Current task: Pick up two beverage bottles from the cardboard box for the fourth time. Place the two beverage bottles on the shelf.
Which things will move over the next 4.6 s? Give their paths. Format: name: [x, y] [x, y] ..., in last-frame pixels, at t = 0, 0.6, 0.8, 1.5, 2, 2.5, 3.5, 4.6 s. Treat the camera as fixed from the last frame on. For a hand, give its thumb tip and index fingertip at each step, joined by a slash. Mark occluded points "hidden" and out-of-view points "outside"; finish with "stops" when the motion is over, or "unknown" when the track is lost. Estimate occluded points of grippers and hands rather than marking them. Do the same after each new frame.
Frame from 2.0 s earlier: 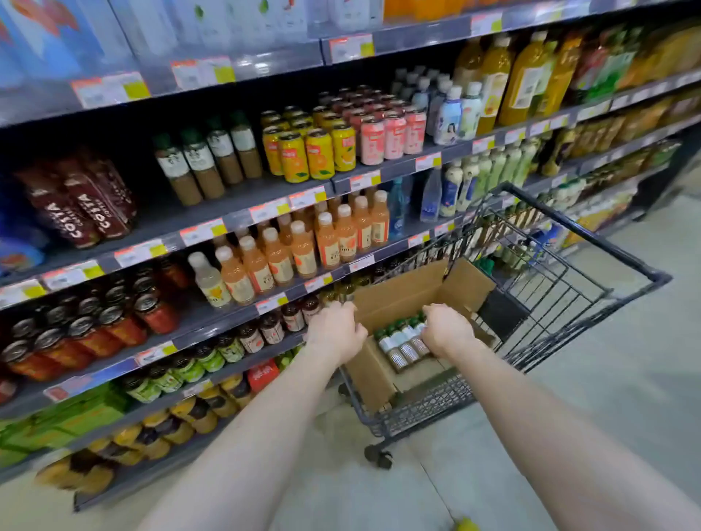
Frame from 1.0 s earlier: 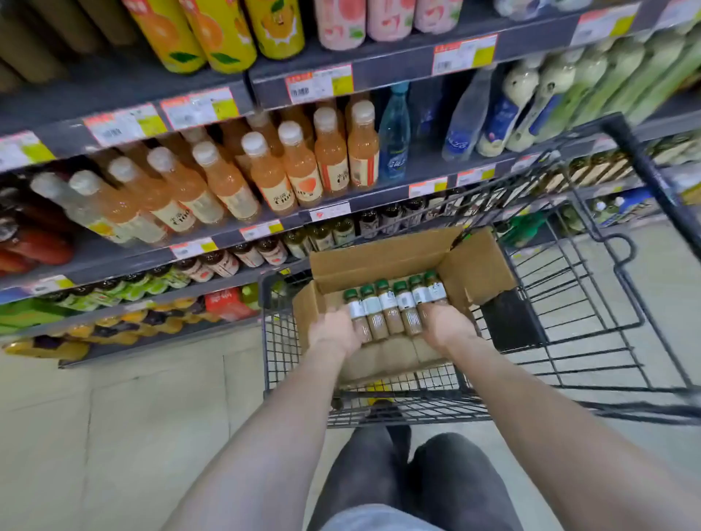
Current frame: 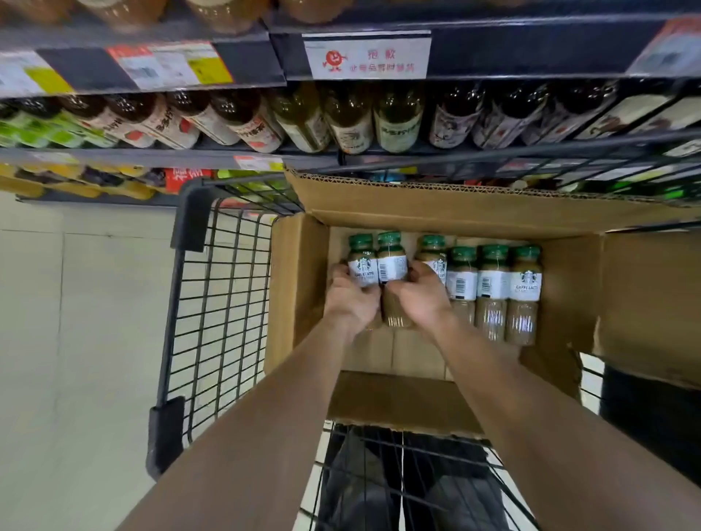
green-capped Starbucks coffee bottle: [364, 276] [355, 292] [364, 295] outside hidden hidden hidden hidden
green-capped Starbucks coffee bottle: [393, 278] [386, 290] [409, 292] outside hidden hidden hidden hidden
left hand: [375, 283]/[352, 273] [372, 300]/[350, 283] [386, 314]/[355, 288] outside unknown
right hand: [386, 289]/[393, 273] [370, 296]/[386, 280] [383, 312]/[407, 287] outside unknown

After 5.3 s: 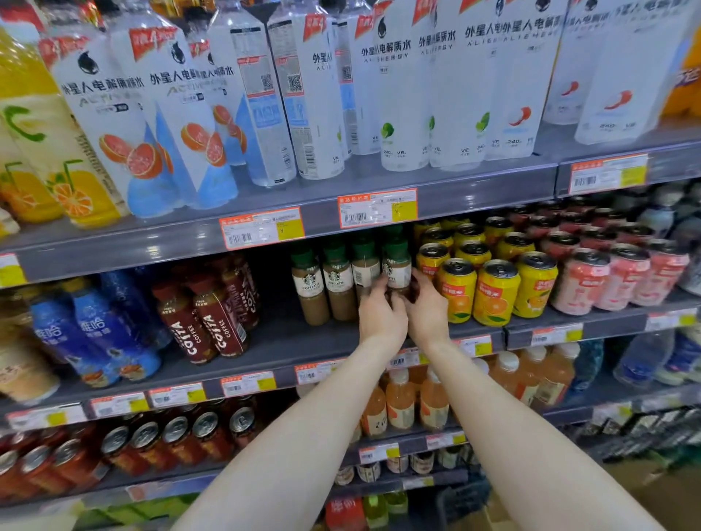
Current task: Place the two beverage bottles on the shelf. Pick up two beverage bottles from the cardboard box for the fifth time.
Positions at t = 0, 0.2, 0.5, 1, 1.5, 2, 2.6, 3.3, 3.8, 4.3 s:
left hand: [394, 294]/[389, 275] [393, 293]/[385, 272] [393, 296]/[388, 277] [369, 336]/[369, 316] [356, 498]/[350, 463] outside outside outside outside outside
right hand: [398, 292]/[406, 269] [395, 288]/[403, 266] [395, 288]/[403, 265] [410, 306]/[417, 286] [416, 486]/[414, 450] outside outside outside outside outside

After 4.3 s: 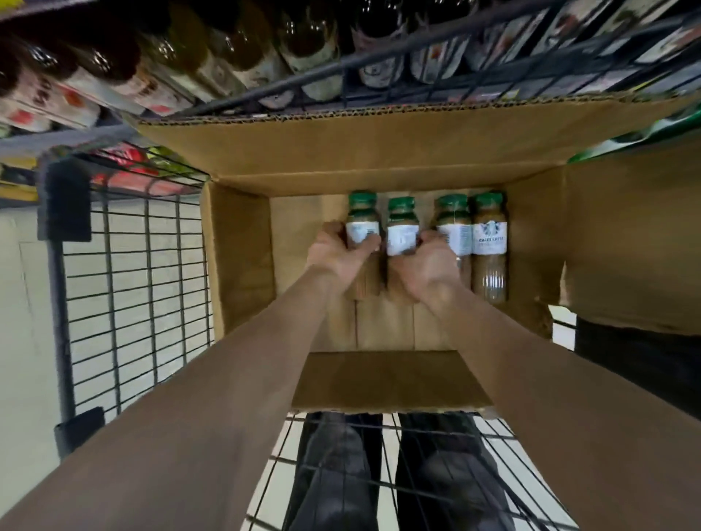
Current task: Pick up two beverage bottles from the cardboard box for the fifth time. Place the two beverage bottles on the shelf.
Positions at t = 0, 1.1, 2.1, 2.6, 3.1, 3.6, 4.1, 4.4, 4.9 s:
green-capped Starbucks coffee bottle: [364, 243] [284, 301] hidden hidden hidden hidden hidden hidden hidden
green-capped Starbucks coffee bottle: [402, 247] [399, 350] hidden hidden hidden hidden hidden hidden hidden
left hand: [379, 235]/[345, 230] [300, 350]/[253, 275] unknown
right hand: [390, 260]/[409, 247] [329, 400]/[408, 330] unknown

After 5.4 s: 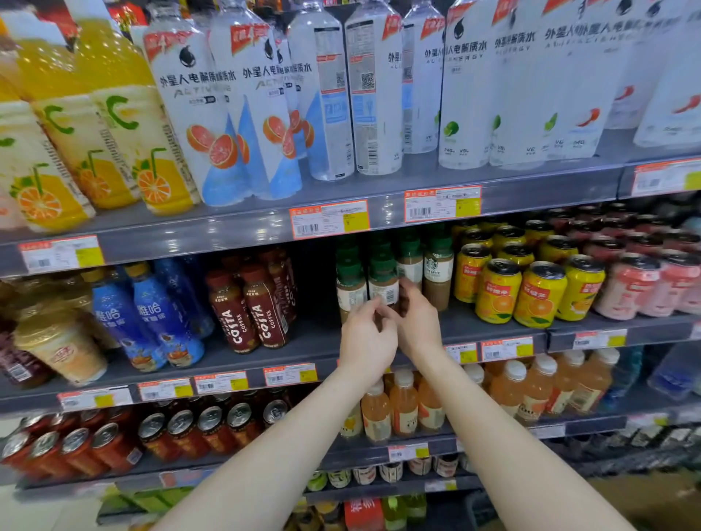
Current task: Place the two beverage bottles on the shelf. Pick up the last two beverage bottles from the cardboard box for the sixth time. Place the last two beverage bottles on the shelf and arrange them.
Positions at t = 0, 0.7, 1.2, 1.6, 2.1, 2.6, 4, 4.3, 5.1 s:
left hand: [384, 315]/[378, 294] [386, 392]/[381, 370] outside outside outside outside outside outside outside
right hand: [379, 302]/[392, 278] [422, 344]/[420, 314] outside outside outside outside outside outside outside

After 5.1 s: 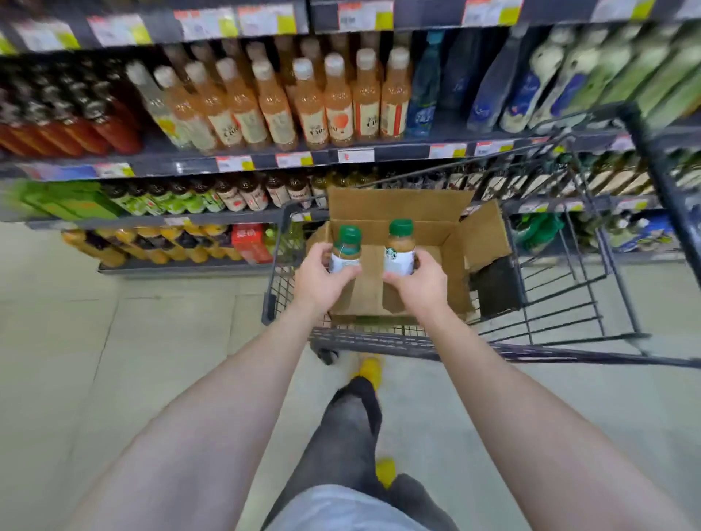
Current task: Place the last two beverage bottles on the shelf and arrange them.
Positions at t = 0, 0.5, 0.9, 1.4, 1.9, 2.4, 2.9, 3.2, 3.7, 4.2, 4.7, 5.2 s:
green-capped Starbucks coffee bottle: [345, 266] [158, 185] outside outside outside outside outside outside outside outside outside outside
green-capped Starbucks coffee bottle: [399, 264] [196, 175] outside outside outside outside outside outside stops
left hand: [364, 267]/[335, 250] [176, 175]/[130, 145] outside outside outside outside outside outside outside outside outside outside
right hand: [384, 275]/[399, 257] [214, 173]/[275, 122] outside/[27, 21] outside outside outside outside outside outside outside outside outside

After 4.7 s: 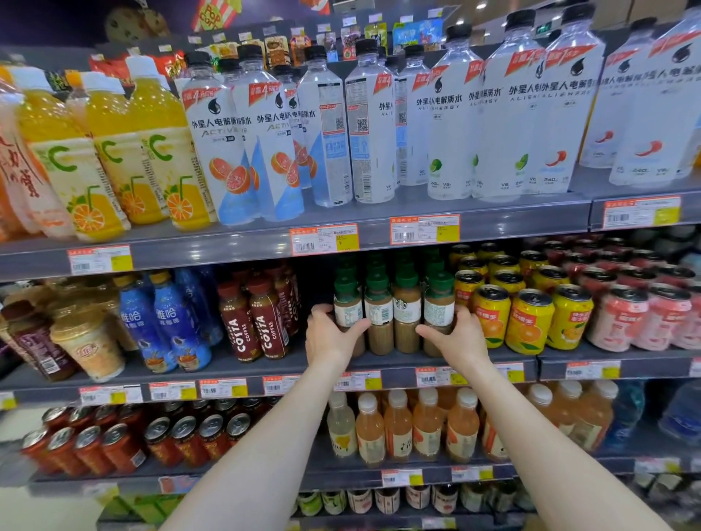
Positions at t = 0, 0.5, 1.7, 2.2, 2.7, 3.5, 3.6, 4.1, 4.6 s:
left hand: [371, 318]/[333, 309] [364, 319]/[333, 305] [368, 325]/[332, 311] [363, 327]/[342, 311] [362, 286]/[340, 262] [394, 283]/[375, 272] [389, 285]/[378, 274] [386, 283]/[377, 274] [382, 293]/[383, 274]
right hand: [416, 328]/[444, 310] [418, 334]/[446, 316] [425, 339]/[445, 316] stops

